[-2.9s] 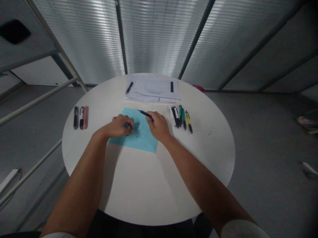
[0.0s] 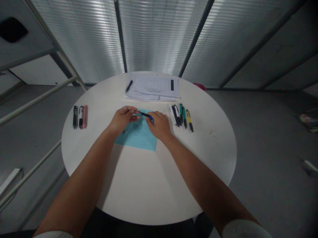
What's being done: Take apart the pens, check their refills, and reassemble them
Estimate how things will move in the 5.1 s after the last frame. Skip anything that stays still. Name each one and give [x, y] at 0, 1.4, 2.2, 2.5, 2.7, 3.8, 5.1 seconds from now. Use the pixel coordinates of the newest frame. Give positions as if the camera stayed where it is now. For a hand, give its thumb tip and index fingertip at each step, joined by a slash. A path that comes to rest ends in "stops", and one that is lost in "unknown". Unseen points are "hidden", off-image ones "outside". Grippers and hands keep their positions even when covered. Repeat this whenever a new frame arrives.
small metal pen tip: [124, 132] hidden [126, 125] [129, 121] [132, 114] [138, 113] hidden
left hand: [136, 111]/[136, 110] [130, 127]/[130, 123] [129, 129]/[130, 130] [134, 123]/[134, 123] [136, 116]/[137, 114] [141, 112]/[138, 114] [142, 111]/[140, 109]

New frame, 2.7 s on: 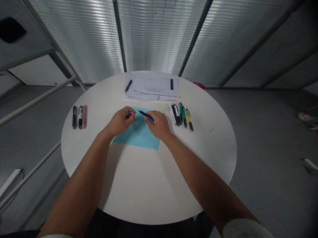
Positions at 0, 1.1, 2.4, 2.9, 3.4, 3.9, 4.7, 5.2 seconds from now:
blue pen with black grip: [148, 116] [146, 116] [147, 116] [146, 115] [144, 115] [143, 115] [141, 112] [139, 112]
left hand: [136, 116]/[136, 114] [140, 111]/[138, 114] [141, 111]/[140, 108] [142, 111]/[141, 108] [140, 108]/[140, 108] [134, 105]/[134, 105] [129, 102]/[129, 102] [125, 101]/[126, 102]

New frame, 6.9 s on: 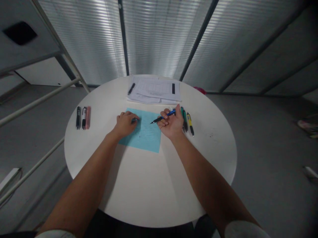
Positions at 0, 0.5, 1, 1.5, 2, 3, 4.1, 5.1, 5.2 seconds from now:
blue pen with black grip: [164, 117] [169, 116] [166, 118] [166, 118] [168, 119] [166, 117] [171, 114] hidden hidden
right hand: [177, 103]/[169, 114] [165, 107]/[160, 114] [158, 115]/[157, 123] [157, 115]/[157, 123] [159, 112]/[157, 118] [162, 110]/[164, 103] [170, 117]/[167, 115] [163, 118]/[159, 117] [160, 119]/[154, 119]

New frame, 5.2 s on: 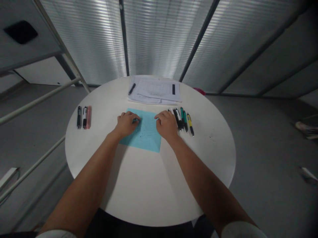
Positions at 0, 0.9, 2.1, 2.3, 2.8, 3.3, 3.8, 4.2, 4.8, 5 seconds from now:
pink pen: [89, 117] [91, 115] [108, 108] [119, 104] [149, 119] [149, 116] [150, 115] [150, 116] [149, 114] [149, 114]
left hand: [137, 121]/[140, 120] [112, 115]/[106, 114] [109, 112]/[108, 107] [115, 109]/[113, 104] [139, 117]/[137, 113] [139, 114]/[138, 113] [139, 115]/[138, 114] [137, 113]/[137, 115] stops
right hand: [160, 119]/[154, 119] [156, 123]/[150, 124] [156, 123]/[151, 124] [156, 121]/[151, 118] [160, 111]/[156, 114] [160, 110]/[157, 113] [162, 110]/[161, 111] stops

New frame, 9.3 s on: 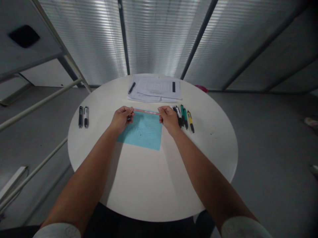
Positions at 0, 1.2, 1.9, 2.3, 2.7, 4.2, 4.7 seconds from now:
pink pen: [147, 112] [145, 113] [146, 113] [145, 113] [145, 113] [157, 112] [157, 110]
left hand: [135, 109]/[130, 113] [134, 109]/[132, 110] [133, 108]/[132, 111] [133, 108]/[131, 110] [133, 108]/[131, 110] [116, 105]/[116, 107] [123, 104]/[121, 107]
right hand: [158, 107]/[158, 110] [154, 112]/[153, 113] [154, 114]/[152, 113] [153, 115]/[152, 113] [154, 113]/[151, 115] [163, 106]/[166, 105] [160, 111]/[162, 110]

